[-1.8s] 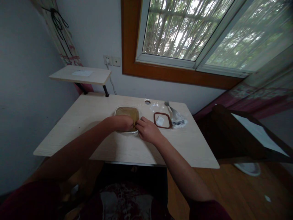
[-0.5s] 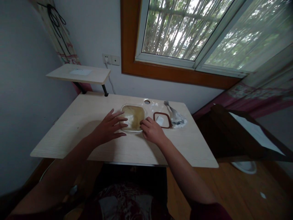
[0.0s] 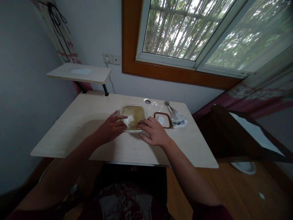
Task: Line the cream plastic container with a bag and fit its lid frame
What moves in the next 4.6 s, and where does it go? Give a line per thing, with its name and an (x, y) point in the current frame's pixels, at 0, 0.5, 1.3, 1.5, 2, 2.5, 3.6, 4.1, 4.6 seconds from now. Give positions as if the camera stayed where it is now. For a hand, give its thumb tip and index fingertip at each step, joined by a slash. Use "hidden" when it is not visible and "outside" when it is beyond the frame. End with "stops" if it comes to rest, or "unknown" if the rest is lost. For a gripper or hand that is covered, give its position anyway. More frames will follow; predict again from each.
left hand: (123, 130)/(126, 131) (123, 132)/(123, 129) (128, 135)/(121, 105) (129, 135)/(119, 105) (128, 137)/(125, 113) (120, 134)/(119, 118) (129, 132)/(122, 112) (112, 131)/(113, 120) (109, 128)/(112, 123)
right hand: (140, 134)/(137, 127) (138, 133)/(141, 131) (142, 133)/(149, 105) (136, 135)/(146, 109) (134, 137)/(138, 117) (143, 133)/(141, 123) (134, 135)/(139, 115) (157, 128)/(155, 124) (158, 128)/(157, 126)

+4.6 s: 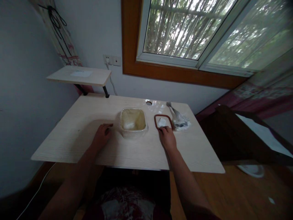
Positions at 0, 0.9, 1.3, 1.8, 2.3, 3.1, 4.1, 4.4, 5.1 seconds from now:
cream plastic container: (133, 122) (133, 122) (133, 122) (133, 122) (133, 122) (133, 122) (131, 122) (130, 121) (127, 119)
brown lid frame: (163, 122) (161, 118) (160, 118) (153, 114) (140, 110) (123, 106) (110, 106) (110, 106) (113, 105)
clear plastic liner bag: (133, 120) (133, 120) (133, 120) (133, 120) (133, 120) (133, 120) (131, 120) (130, 119) (127, 116)
left hand: (110, 131)/(113, 125) (110, 130)/(112, 125) (109, 128)/(110, 123) (110, 119)/(112, 114) (121, 110)/(120, 98) (115, 118)/(117, 114) (108, 115)/(108, 111) (108, 115)/(108, 111) (110, 115)/(111, 111)
right hand: (160, 130)/(159, 128) (164, 130)/(161, 127) (165, 130)/(163, 127) (166, 123)/(164, 120) (158, 115)/(154, 111) (151, 111)/(149, 106) (140, 111)/(141, 111) (142, 112)/(144, 115) (141, 117)/(142, 110)

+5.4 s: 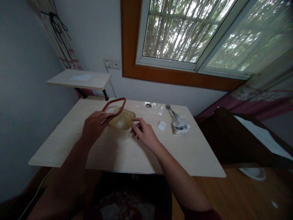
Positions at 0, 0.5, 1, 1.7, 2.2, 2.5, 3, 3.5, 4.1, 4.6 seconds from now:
brown lid frame: (114, 108) (114, 110) (120, 108) (126, 112) (128, 114) stops
clear plastic liner bag: (123, 120) (123, 121) (125, 117) stops
left hand: (113, 119)/(114, 114) (114, 120)/(116, 116) (124, 119)/(126, 114) (123, 125)/(125, 118) (119, 123)/(123, 121) (121, 122)/(124, 121) (122, 124)/(124, 122) (116, 108)/(118, 105) (117, 110)/(119, 105) (116, 112)/(119, 106)
right hand: (133, 125)/(132, 121) (129, 133)/(129, 125) (136, 123)/(136, 116) (141, 116)/(137, 113) (143, 114)/(137, 109) (144, 114)/(140, 107) (132, 127)/(134, 109) stops

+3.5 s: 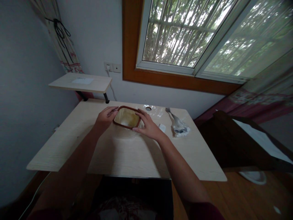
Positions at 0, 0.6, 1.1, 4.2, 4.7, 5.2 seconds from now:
cream plastic container: (127, 121) (127, 122) (127, 122) (131, 125) (130, 125) (131, 129)
brown lid frame: (127, 117) (127, 117) (127, 118) (131, 122) (130, 122) (131, 129)
clear plastic liner bag: (127, 119) (127, 119) (127, 120) (131, 123) (130, 123) (131, 129)
left hand: (117, 111)/(119, 108) (118, 114)/(120, 108) (117, 115)/(120, 109) (116, 142)/(114, 119) (126, 136)/(120, 112) unknown
right hand: (132, 131)/(134, 113) (133, 131)/(135, 113) (132, 131)/(134, 114) (145, 135)/(146, 119) (134, 138)/(142, 112) (134, 144)/(145, 117)

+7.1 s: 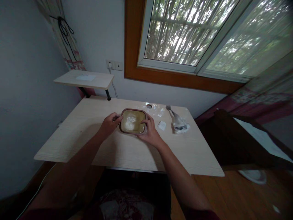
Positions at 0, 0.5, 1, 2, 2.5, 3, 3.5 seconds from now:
left hand: (123, 117)/(120, 121) (123, 118)/(121, 123) (123, 118)/(120, 123) (123, 116)/(125, 109) (131, 130)/(127, 109) (131, 131)/(127, 110) (128, 127)/(122, 109)
right hand: (136, 135)/(141, 123) (146, 123)/(147, 113) (144, 118)/(143, 113) (144, 116)/(142, 112) (136, 129)/(138, 111) (134, 131)/(138, 112) (140, 126)/(142, 111)

